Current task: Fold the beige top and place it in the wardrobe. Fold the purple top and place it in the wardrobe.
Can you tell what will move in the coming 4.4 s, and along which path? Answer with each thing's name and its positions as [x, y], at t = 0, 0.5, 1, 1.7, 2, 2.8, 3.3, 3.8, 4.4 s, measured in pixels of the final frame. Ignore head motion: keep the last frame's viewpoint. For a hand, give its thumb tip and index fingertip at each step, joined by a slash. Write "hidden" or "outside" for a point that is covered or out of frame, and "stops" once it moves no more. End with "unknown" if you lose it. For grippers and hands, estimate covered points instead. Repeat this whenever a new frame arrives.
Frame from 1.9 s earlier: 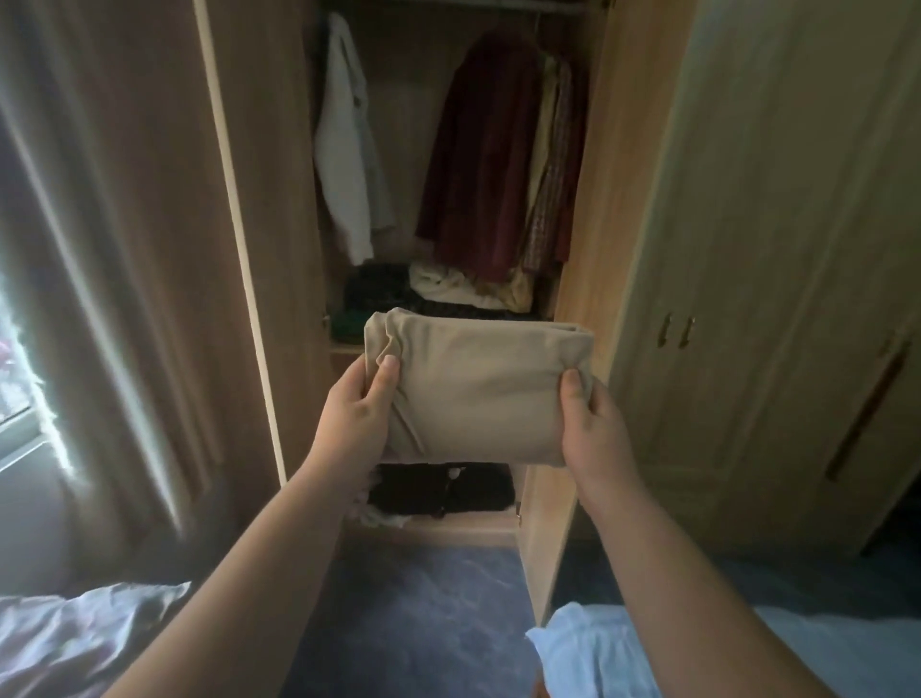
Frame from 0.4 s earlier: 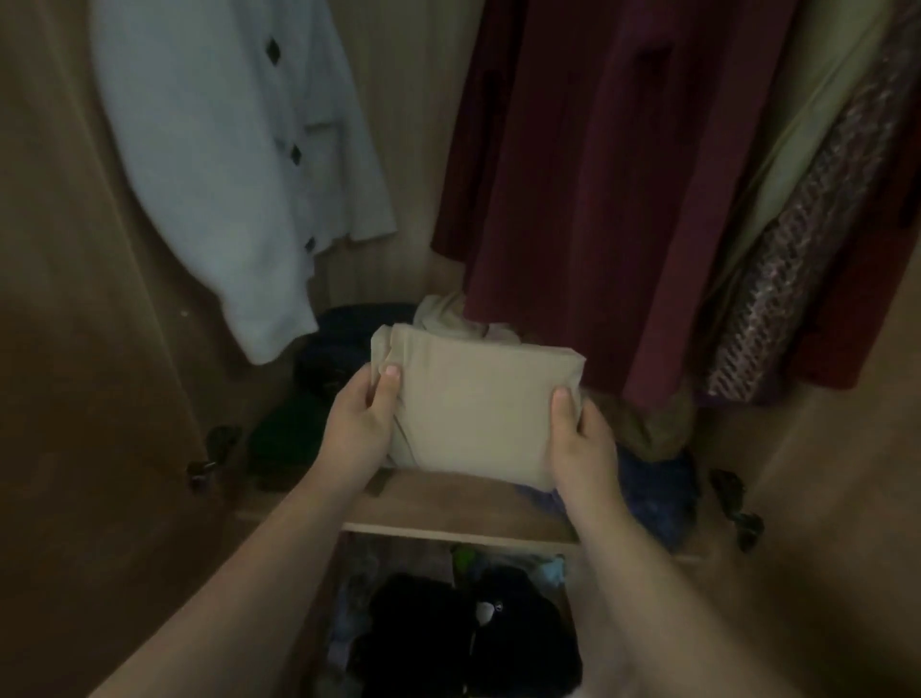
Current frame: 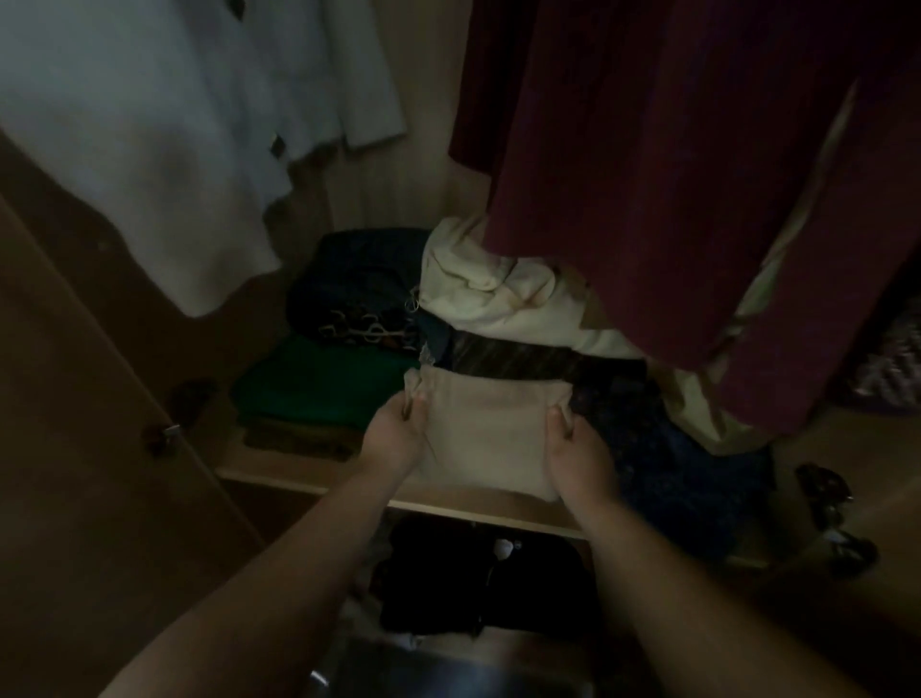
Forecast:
folded beige top: [488, 432] [489, 462] [494, 462] [494, 462] hidden hidden hidden hidden hidden
left hand: [422, 390]/[420, 419] [440, 432]/[425, 406] [470, 470]/[464, 434] outside unknown
right hand: [553, 406]/[553, 425] [539, 426]/[546, 409] [484, 452]/[508, 441] outside unknown

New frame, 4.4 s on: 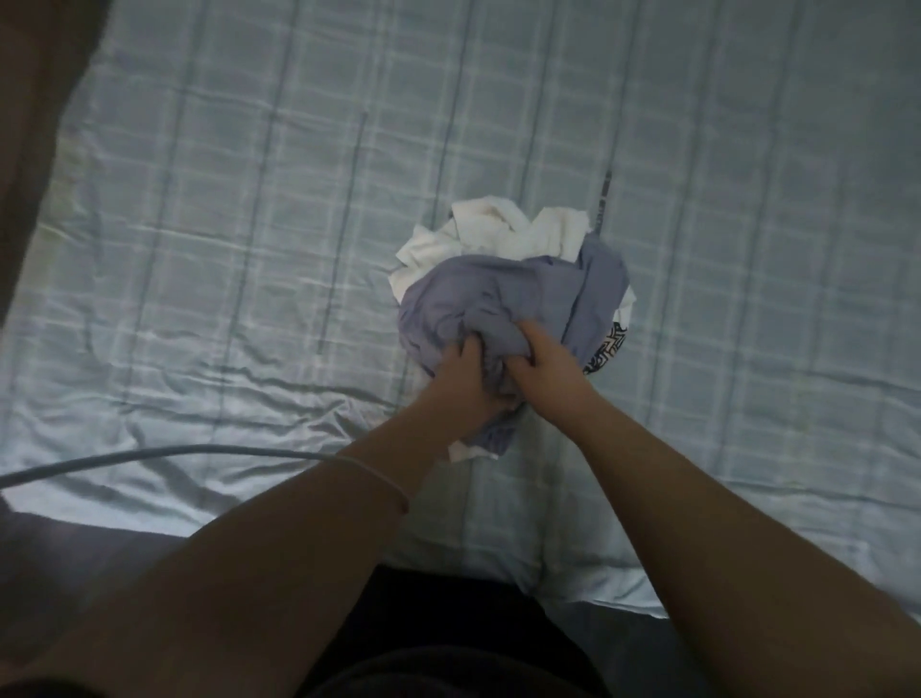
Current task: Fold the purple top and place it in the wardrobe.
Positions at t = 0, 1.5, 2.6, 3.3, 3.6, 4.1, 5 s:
purple polo shirt: [504, 319] outside outside outside outside outside outside

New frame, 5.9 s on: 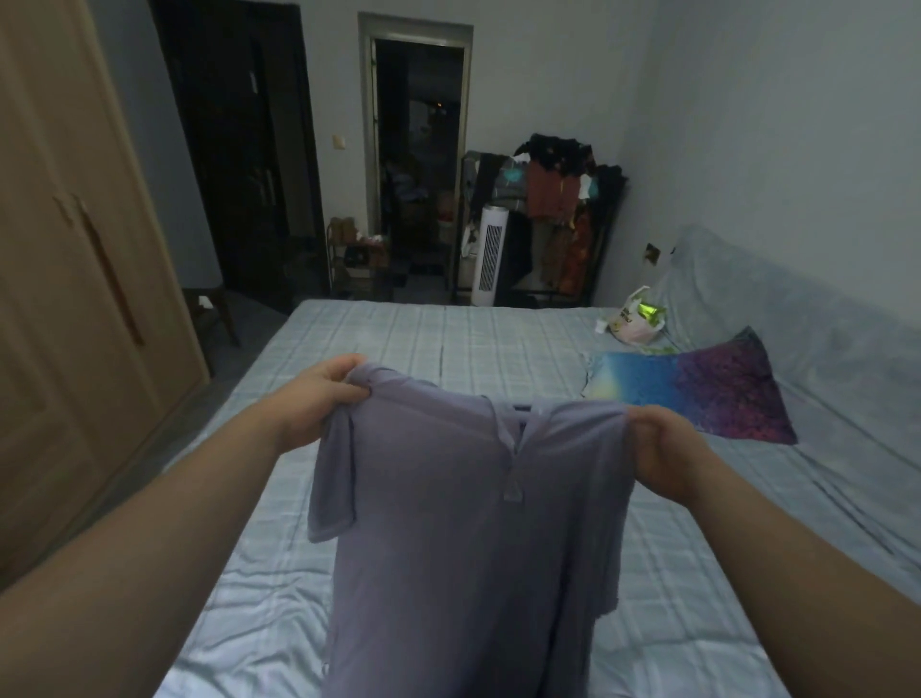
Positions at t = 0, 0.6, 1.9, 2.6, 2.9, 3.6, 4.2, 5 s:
purple polo shirt: [468, 547] [534, 496] [762, 484] [715, 496] [632, 499] [584, 527] [592, 532] [592, 532]
left hand: [365, 405]/[376, 388] [402, 350]/[413, 342] [542, 282]/[552, 293] [573, 360]/[572, 366] [539, 388]/[540, 393] [512, 440]/[507, 443] [568, 464]/[558, 451] [493, 473]/[485, 467]
right hand: [607, 414]/[583, 417] [669, 400]/[679, 400] [902, 309]/[879, 321] [776, 365]/[777, 370] [697, 395]/[699, 401] [621, 444]/[624, 446] [591, 462]/[589, 449] [550, 465]/[549, 455]

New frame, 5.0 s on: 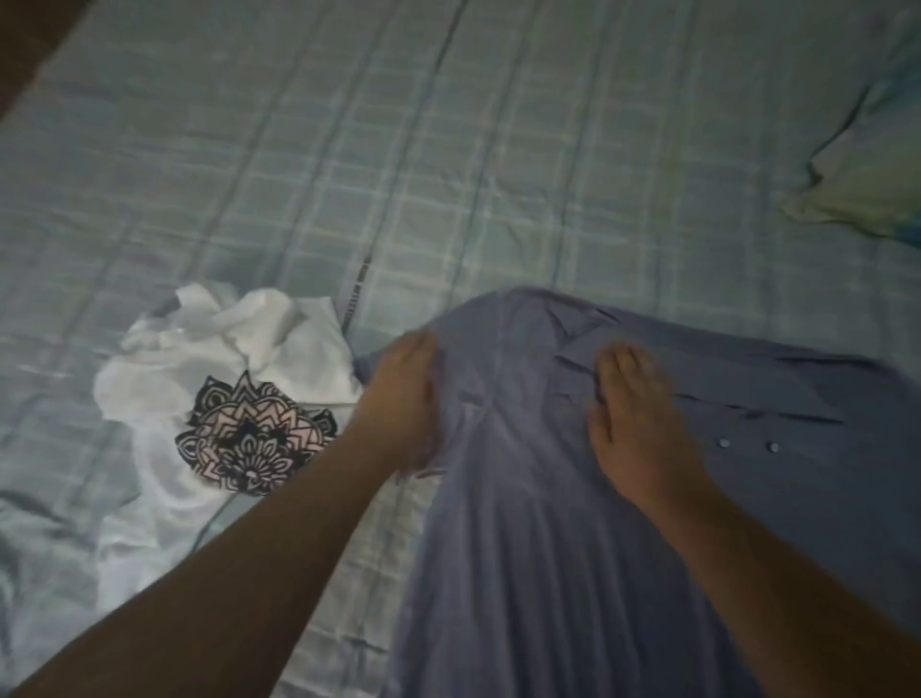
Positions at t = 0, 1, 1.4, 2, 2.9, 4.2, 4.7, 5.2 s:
purple polo shirt: [648, 547] [630, 538] [624, 529] [633, 534] [666, 553] [630, 556] [667, 570] [656, 566]
left hand: [429, 387]/[431, 354] [361, 341]/[362, 351] [363, 336]/[363, 348] [399, 330]/[408, 346] [484, 495]/[499, 457] outside outside outside
right hand: [596, 399]/[610, 360] [460, 349]/[482, 309] [469, 326]/[491, 291] [477, 389]/[504, 351] [550, 424]/[554, 386] outside outside outside

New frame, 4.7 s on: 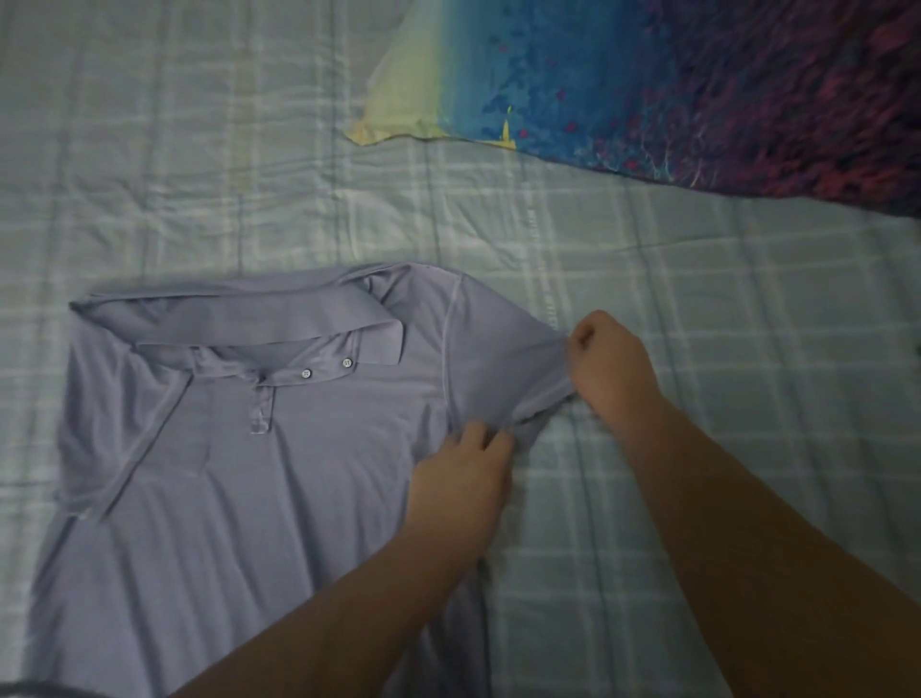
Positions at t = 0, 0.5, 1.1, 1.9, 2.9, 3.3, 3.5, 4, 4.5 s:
purple polo shirt: [266, 504] [264, 503] [266, 509] [269, 517] [241, 589] [210, 644] [193, 662] outside [129, 606]
left hand: [499, 478]/[495, 461] [526, 481]/[528, 459] [364, 493]/[367, 500] [429, 482]/[427, 430] outside outside outside outside outside
right hand: [580, 338]/[578, 347] [578, 341]/[578, 353] [361, 329]/[347, 329] [394, 342]/[411, 294] outside outside outside outside [427, 635]/[402, 640]

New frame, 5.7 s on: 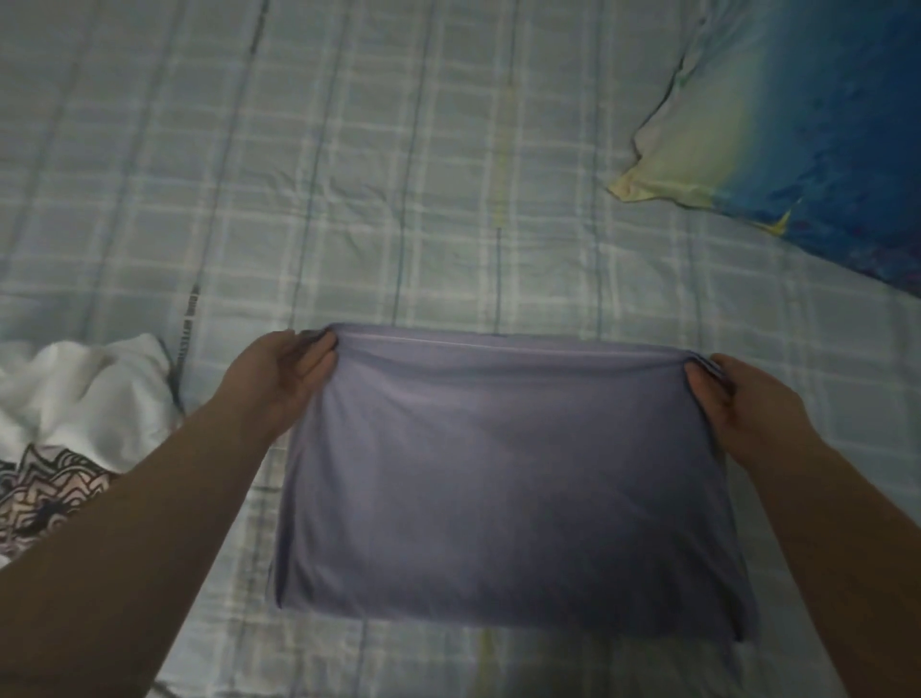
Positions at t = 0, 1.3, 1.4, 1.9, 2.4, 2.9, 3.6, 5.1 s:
purple polo shirt: [511, 486] [517, 482] [517, 482] [570, 492] [544, 523] [412, 469] [403, 467] [396, 469]
left hand: [305, 338]/[318, 341] [596, 410]/[600, 390] [686, 411]/[666, 389] [704, 383]/[688, 381] [644, 318]/[633, 339] [346, 342]/[345, 331] [355, 342]/[332, 311] [352, 611]/[358, 536]
right hand: [691, 368]/[706, 372] [735, 540]/[746, 508] [724, 566]/[736, 554] [713, 577]/[729, 598] [639, 609]/[664, 613] [287, 613]/[311, 561] [277, 589]/[307, 545] [421, 620]/[427, 545]

